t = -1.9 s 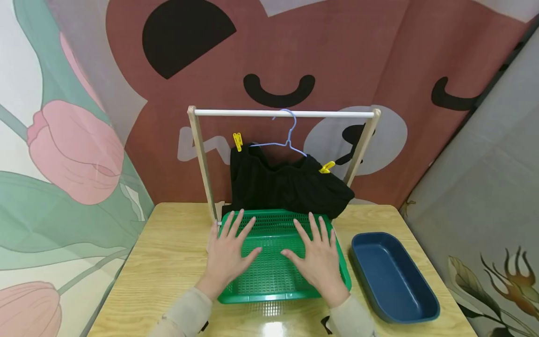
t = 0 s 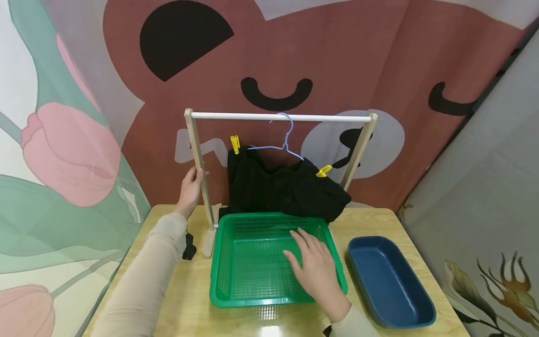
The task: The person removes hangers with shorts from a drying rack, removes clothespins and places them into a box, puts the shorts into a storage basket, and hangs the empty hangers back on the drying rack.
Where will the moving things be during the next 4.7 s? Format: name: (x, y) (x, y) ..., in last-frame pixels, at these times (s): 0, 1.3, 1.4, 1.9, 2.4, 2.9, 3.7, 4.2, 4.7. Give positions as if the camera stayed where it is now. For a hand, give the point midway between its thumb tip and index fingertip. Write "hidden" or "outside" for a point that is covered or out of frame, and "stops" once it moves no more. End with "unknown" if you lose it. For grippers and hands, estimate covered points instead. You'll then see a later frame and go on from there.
black shorts: (283, 191) (283, 191) (282, 190) (281, 189) (284, 181) (283, 183) (285, 201) (279, 219) (278, 219)
light blue wire hanger: (285, 150) (285, 150) (284, 149) (285, 148) (290, 135) (289, 136) (295, 161) (289, 187) (290, 190)
yellow clothespin: (323, 171) (323, 171) (323, 171) (325, 168) (334, 154) (339, 154) (342, 182) (333, 206) (334, 209)
yellow clothespin: (235, 144) (235, 144) (234, 143) (232, 144) (231, 131) (219, 137) (223, 159) (223, 183) (224, 184)
right hand: (289, 242) (334, 180) (333, 179) (335, 177) (344, 163) (348, 163) (351, 190) (343, 211) (343, 216)

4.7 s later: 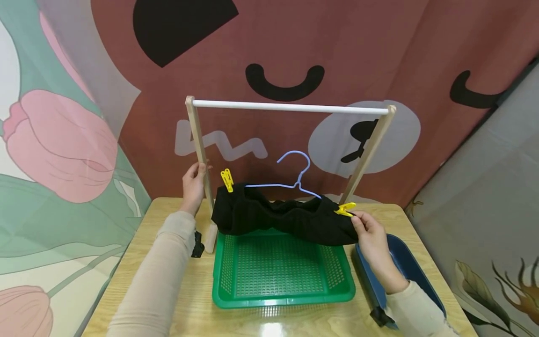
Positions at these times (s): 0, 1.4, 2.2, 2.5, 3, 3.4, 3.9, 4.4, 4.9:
light blue wire hanger: (297, 188) (298, 190) (292, 197) (288, 199) (284, 196) (280, 191) stops
yellow clothespin: (345, 210) (346, 212) (341, 214) (340, 213) (336, 206) (332, 197) stops
yellow clothespin: (227, 181) (222, 179) (213, 200) (211, 206) (209, 213) (204, 212) (203, 214) stops
left hand: (206, 161) (210, 186) (219, 212) (215, 218) (211, 231) (208, 228) (206, 231) (205, 232) (202, 235)
right hand: (354, 216) (353, 216) (349, 218) (349, 217) (347, 212) (347, 201) (347, 187) (334, 195) (336, 195)

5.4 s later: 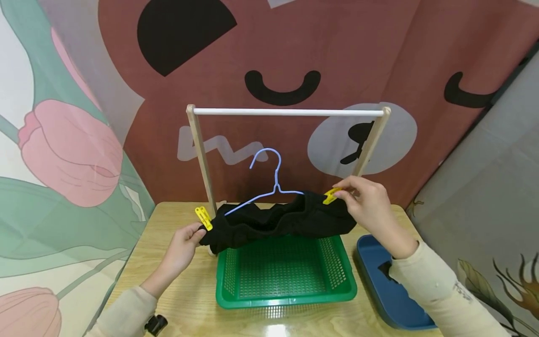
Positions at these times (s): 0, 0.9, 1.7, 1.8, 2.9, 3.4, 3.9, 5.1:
yellow clothespin: (331, 196) (354, 197) (379, 219) (380, 222) (395, 265) (397, 274) (393, 288) (399, 294)
right hand: (338, 192) (363, 197) (384, 219) (385, 222) (396, 263) (396, 273) (392, 281) (393, 277)

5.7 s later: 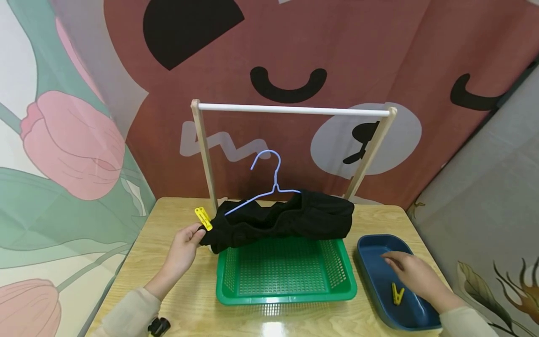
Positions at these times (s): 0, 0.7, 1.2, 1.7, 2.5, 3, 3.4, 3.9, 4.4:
right hand: (385, 261) (351, 255) (320, 256) (291, 251) (233, 236) (206, 219) (199, 218) (197, 218) (196, 221)

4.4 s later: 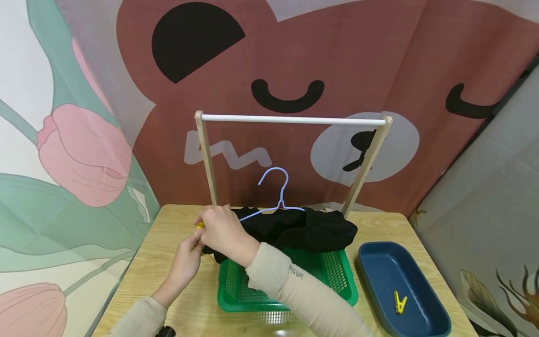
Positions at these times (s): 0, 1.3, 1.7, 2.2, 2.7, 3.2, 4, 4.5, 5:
yellow clothespin: (200, 226) (205, 233) (234, 247) (273, 260) (310, 264) (343, 265) (392, 271) (399, 287) (397, 290)
right hand: (198, 227) (201, 235) (227, 252) (263, 262) (302, 266) (337, 268) (388, 275) (396, 292) (397, 294)

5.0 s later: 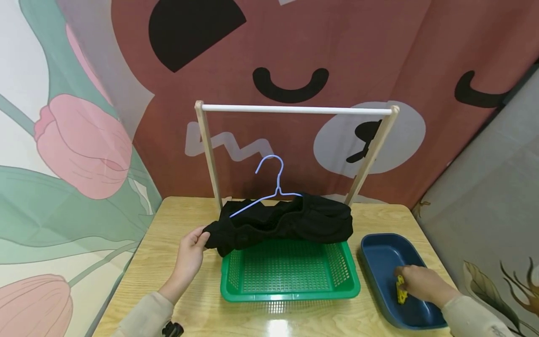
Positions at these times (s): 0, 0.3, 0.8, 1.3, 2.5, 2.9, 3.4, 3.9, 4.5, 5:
light blue wire hanger: (278, 195) (278, 194) (277, 193) (275, 193) (274, 194) (275, 194) (268, 196) (268, 194) (263, 197) (250, 198)
yellow clothespin: (400, 282) (389, 287) (389, 287) (389, 287) hidden hidden hidden hidden hidden hidden
left hand: (214, 232) (214, 232) (213, 231) (212, 231) (211, 231) (210, 229) (220, 215) (239, 203) (241, 202) (228, 205)
right hand: (399, 285) (400, 282) (394, 260) (380, 239) (328, 197) (328, 202) (324, 205) (323, 206) (322, 210) (348, 209)

